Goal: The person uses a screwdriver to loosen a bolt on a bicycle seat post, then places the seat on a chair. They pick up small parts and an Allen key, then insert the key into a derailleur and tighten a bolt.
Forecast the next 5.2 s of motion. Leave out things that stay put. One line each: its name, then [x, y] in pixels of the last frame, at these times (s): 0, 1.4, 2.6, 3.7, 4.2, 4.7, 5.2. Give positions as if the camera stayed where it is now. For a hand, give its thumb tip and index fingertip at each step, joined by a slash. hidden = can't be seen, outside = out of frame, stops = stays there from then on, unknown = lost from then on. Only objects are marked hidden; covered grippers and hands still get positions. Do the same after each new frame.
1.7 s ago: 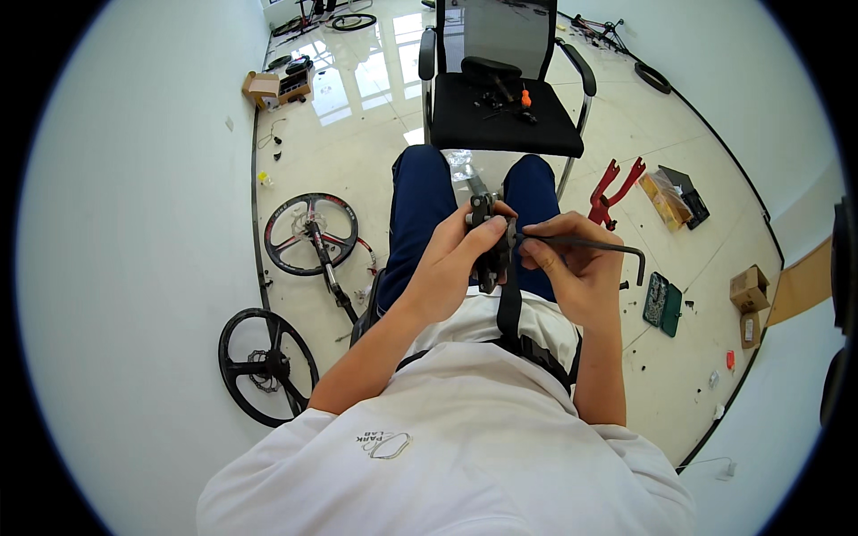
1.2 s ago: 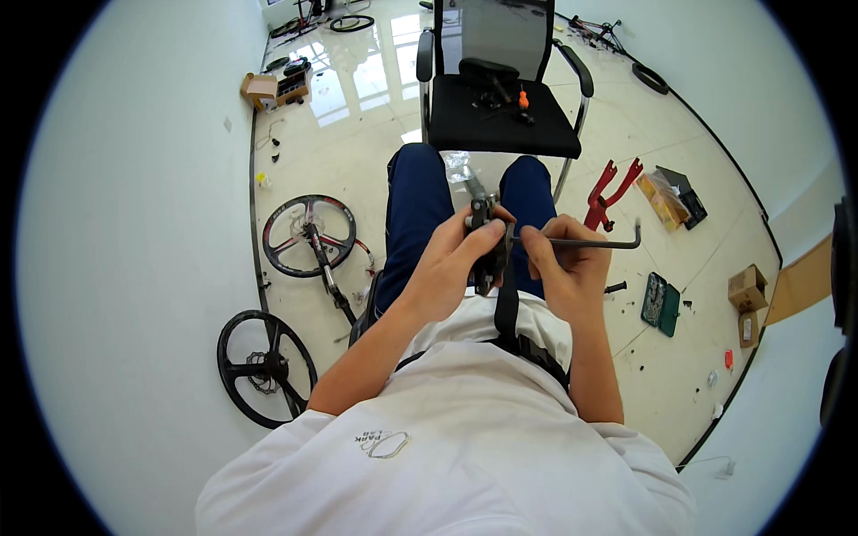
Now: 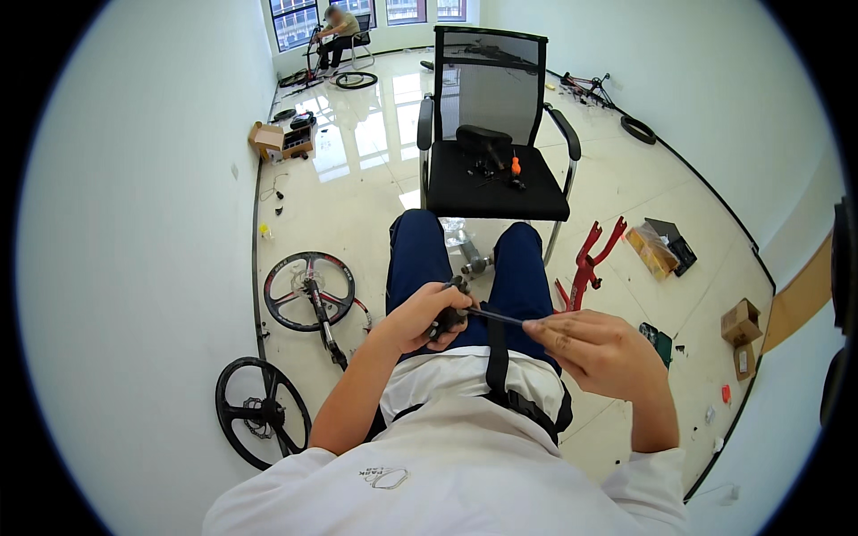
black derailleur part: [449, 315] [443, 281] [452, 285] [450, 302] [466, 304] [441, 275] [457, 293]
L-shaped Allen key: [516, 322] [518, 294] [523, 292] [516, 292] [517, 298] [519, 278] [506, 280]
left hand: [465, 297]/[474, 308] [480, 290]/[457, 272] [487, 291]/[474, 283] [465, 270]/[474, 293] [473, 268]/[488, 297] [464, 265]/[463, 271] [453, 257]/[473, 277]
right hand: [548, 348]/[531, 324] [543, 293]/[547, 324] [559, 274]/[542, 288] [541, 312]/[532, 284] [518, 299]/[525, 292] [563, 260]/[553, 276] [534, 271]/[521, 267]

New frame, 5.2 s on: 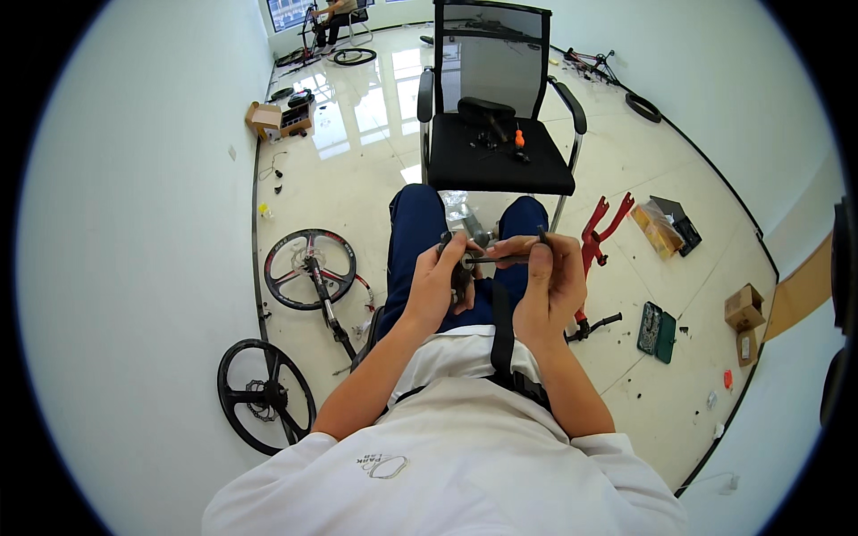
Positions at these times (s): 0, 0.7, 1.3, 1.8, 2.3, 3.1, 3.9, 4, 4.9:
black derailleur part: [460, 271] [495, 268] [472, 258] [476, 260] [490, 268] [477, 270] [491, 283] [465, 254] [494, 291]
L-shaped Allen key: [512, 257] [532, 204] [521, 230] [521, 229] [531, 226] [542, 244] [528, 249] [532, 232] [597, 239]
left hand: [456, 232]/[477, 254] [480, 222]/[508, 251] [500, 252]/[470, 233] [507, 256]/[473, 229] [483, 221]/[505, 254] [502, 263]/[482, 238] [495, 240]/[511, 264] [496, 239]/[488, 236] [513, 262]/[516, 267]
right hand: [543, 249]/[528, 243] [569, 167]/[539, 180] [567, 169]/[571, 206] [568, 178]/[572, 209] [564, 190]/[572, 210] [588, 184]/[578, 215] [577, 185]/[565, 227] [594, 170]/[576, 203] [614, 193]/[587, 256]

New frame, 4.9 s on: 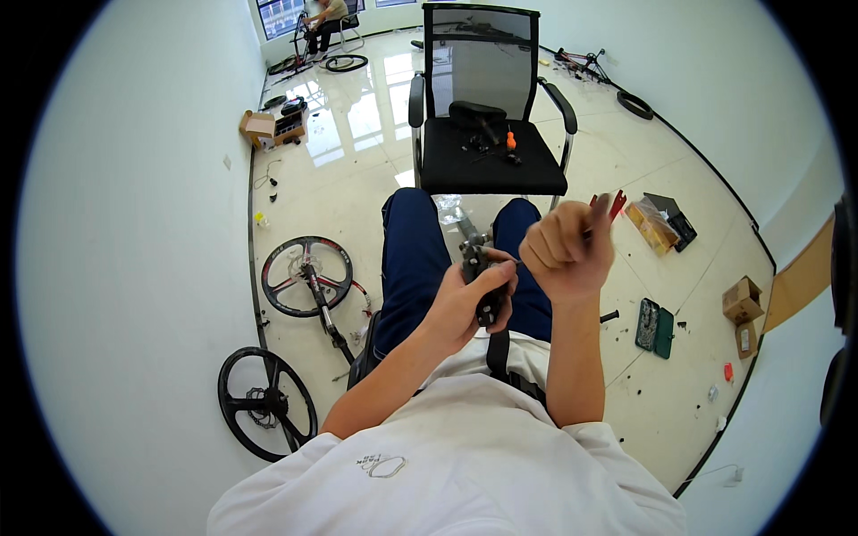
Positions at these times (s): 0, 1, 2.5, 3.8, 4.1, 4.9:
black derailleur part: [488, 291] [466, 278] [471, 282] [442, 266] [460, 281] [436, 263]
L-shaped Allen key: [587, 236] [498, 243] [504, 255] [488, 262] [476, 261] hidden
left hand: [506, 262]/[509, 267] [476, 242]/[480, 250] [480, 248]/[491, 269] [468, 249]/[474, 257] [464, 248]/[474, 262] [467, 244]/[470, 253]
right hand: [603, 190]/[578, 253] [554, 194]/[540, 222] [558, 211]/[539, 243] [535, 191]/[539, 246] [517, 193]/[525, 241] [469, 281]/[463, 280]

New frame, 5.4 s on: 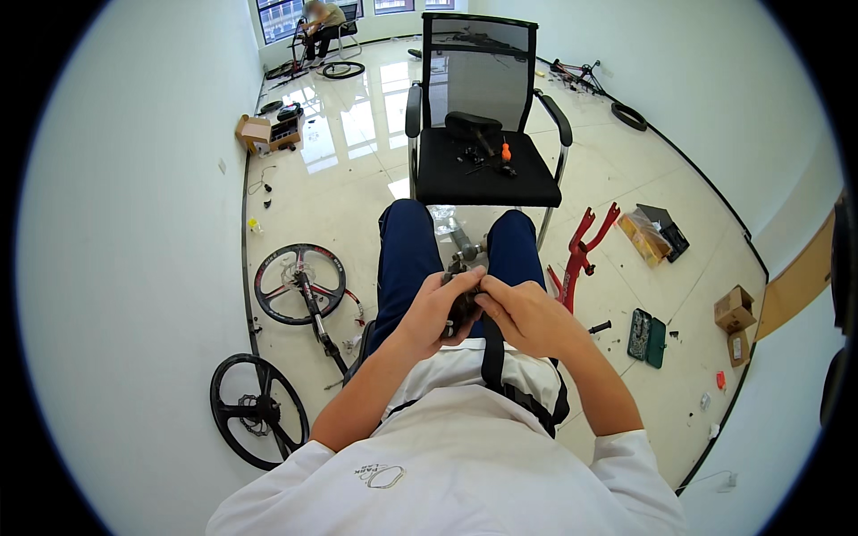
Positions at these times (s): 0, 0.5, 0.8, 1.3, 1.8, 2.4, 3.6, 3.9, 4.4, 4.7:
black derailleur part: [461, 307] [469, 317] [465, 303] [470, 305] [469, 308] [471, 311] [459, 278] [469, 303] [466, 319] [470, 327]
left hand: [477, 264]/[475, 296] [486, 276]/[489, 312] [474, 260]/[487, 291] [482, 266]/[490, 297] [479, 266]/[489, 301] [481, 270]/[493, 304] [470, 266]/[474, 283] [471, 262]/[483, 287] [480, 278]/[484, 310] [493, 301]/[485, 332]
right hand: [480, 302]/[484, 296] [494, 313]/[502, 302] [488, 310]/[497, 301] [495, 296]/[503, 294] [498, 305]/[502, 305] [495, 308]/[502, 311] [480, 297]/[485, 299] [479, 306]/[492, 308] [470, 311]/[497, 300] [480, 332]/[509, 312]

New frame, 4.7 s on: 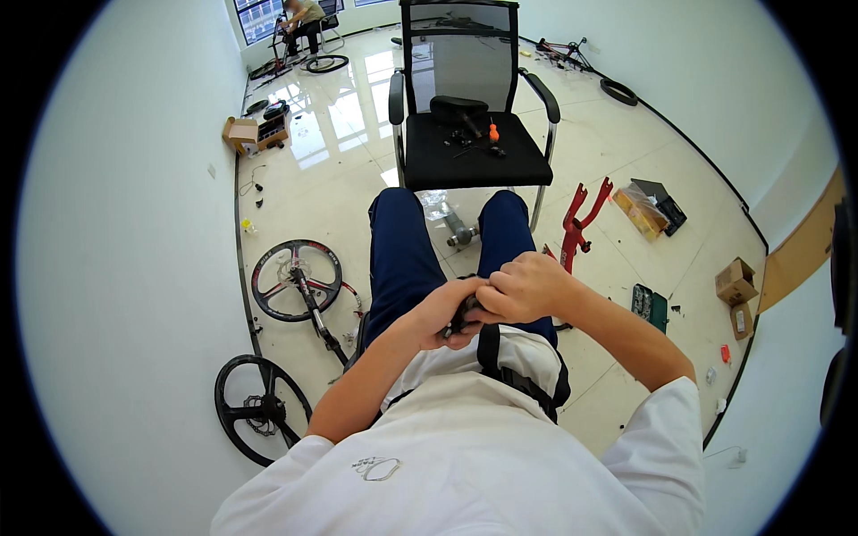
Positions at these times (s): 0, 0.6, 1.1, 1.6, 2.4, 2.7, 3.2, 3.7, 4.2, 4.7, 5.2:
black derailleur part: [463, 312] [467, 284] [420, 273] [427, 272] [469, 278] [455, 263] [472, 289] [472, 294] [460, 277] [467, 271] [468, 286]
L-shaped Allen key: hidden hidden hidden hidden [489, 275] [488, 273] [485, 278] [509, 244] [510, 342] [518, 343] [523, 248]
left hand: [484, 285]/[477, 316] [467, 246]/[479, 275] [440, 256]/[444, 256] [449, 250]/[448, 252] [468, 234]/[488, 266] [479, 243]/[478, 270] [480, 250]/[480, 286] [479, 253]/[487, 280] [485, 265]/[464, 248] [500, 266]/[481, 258] [472, 245]/[482, 275]
right hand: [473, 316]/[501, 294] [471, 293]/[493, 295] [465, 265]/[465, 299] [458, 256]/[453, 292] [496, 276]/[500, 297] [494, 273]/[507, 296] [487, 288]/[494, 294] [511, 253]/[521, 270] [494, 262]/[507, 289] [499, 272]/[496, 296] [522, 255]/[537, 280]

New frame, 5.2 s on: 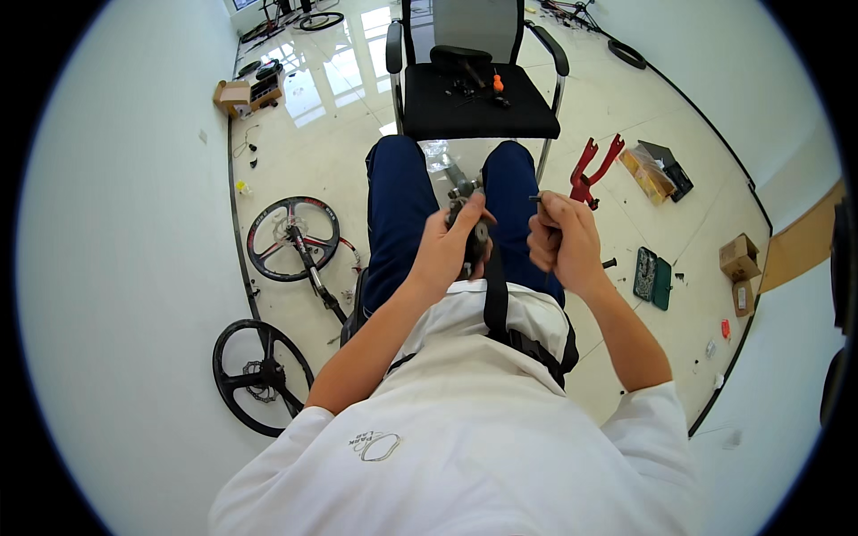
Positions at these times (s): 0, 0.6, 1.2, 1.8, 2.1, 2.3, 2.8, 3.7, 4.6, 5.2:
black derailleur part: [475, 240] [481, 250] [485, 255] [484, 250] [471, 233] [473, 266] [474, 218] [503, 243] [491, 223] [474, 290]
L-shaped Allen key: [536, 200] [526, 327] [517, 285] [507, 243] [513, 317] [489, 257] [531, 318] [543, 335] [540, 303] hidden
left hand: [480, 195]/[490, 228] [508, 259]/[490, 211] [489, 200]/[502, 242] [509, 265]/[494, 215] [499, 235]/[483, 212] [491, 211]/[498, 257] [507, 238]/[489, 196] [498, 249]/[521, 247] [514, 220]/[509, 212] [500, 254]/[490, 290]
right hand: [535, 207]/[551, 235] [507, 227]/[524, 260] [545, 201]/[557, 230] [509, 227]/[528, 265] [501, 228]/[506, 262] [492, 264]/[510, 263] [521, 213]/[543, 255] [512, 244]/[530, 274] [527, 224]/[521, 259] [507, 288]/[539, 283]

